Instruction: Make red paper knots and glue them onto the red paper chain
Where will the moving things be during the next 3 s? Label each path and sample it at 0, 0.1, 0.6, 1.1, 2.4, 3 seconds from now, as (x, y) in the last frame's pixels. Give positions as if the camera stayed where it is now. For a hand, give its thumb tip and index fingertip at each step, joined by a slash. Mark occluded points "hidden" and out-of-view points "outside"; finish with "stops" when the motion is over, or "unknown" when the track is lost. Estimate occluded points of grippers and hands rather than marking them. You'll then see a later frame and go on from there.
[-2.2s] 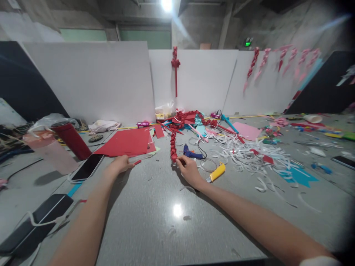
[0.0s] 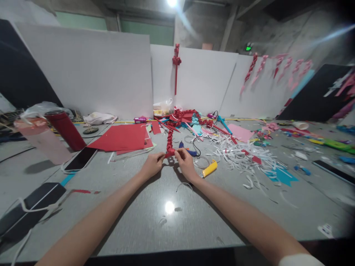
left hand: (165, 157)/(168, 159) (167, 156)/(170, 159) (167, 158)/(171, 160) (168, 155)/(166, 153) (165, 152)/(168, 151) (171, 158)/(165, 147)
right hand: (177, 152)/(175, 155) (179, 151)/(177, 153) (177, 151)/(175, 155) (175, 155)/(175, 157) (169, 161)/(166, 159) (175, 154)/(174, 158)

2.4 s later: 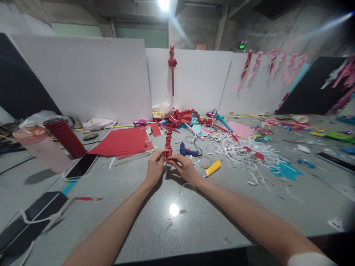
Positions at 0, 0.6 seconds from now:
left hand: (166, 154)/(169, 152) (173, 159)/(166, 149)
right hand: (170, 162)/(168, 160) (176, 154)/(175, 159)

